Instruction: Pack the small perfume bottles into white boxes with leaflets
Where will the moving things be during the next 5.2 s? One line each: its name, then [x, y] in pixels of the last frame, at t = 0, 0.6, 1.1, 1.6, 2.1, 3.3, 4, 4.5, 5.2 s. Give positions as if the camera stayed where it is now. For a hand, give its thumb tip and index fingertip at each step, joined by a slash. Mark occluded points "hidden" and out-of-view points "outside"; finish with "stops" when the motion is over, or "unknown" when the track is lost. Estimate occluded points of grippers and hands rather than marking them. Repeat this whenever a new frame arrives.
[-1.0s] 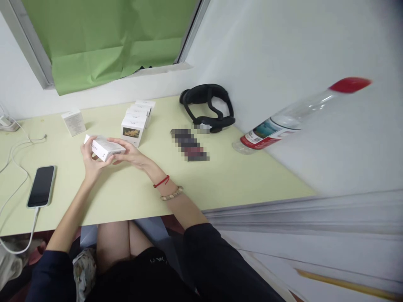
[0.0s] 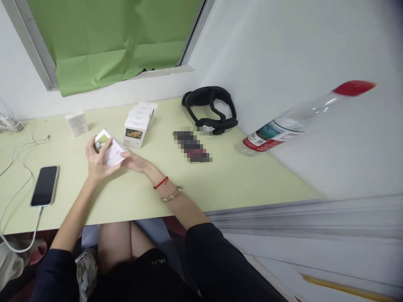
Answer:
white perfume box with green picture: [110, 148] [119, 151] [123, 149] [134, 137] stops
white perfume box with printed text: [78, 124] [78, 124] [78, 124] [78, 124] [73, 120] [114, 150] [122, 158] [123, 155] [123, 152]
left hand: [122, 162]/[110, 139] [124, 167]/[117, 143] [120, 156]/[115, 146] [123, 147]/[120, 140] [83, 134]/[64, 126] [96, 155]/[98, 150] [109, 184]/[105, 148] [119, 170]/[115, 156] [128, 178]/[115, 149]
right hand: [117, 155]/[108, 151] [118, 154]/[114, 144] [117, 147]/[125, 140] [125, 137]/[127, 133] [133, 129]/[133, 128] [113, 148]/[112, 136] [115, 144]/[115, 142] [119, 142]/[118, 142] [115, 150]/[121, 145]

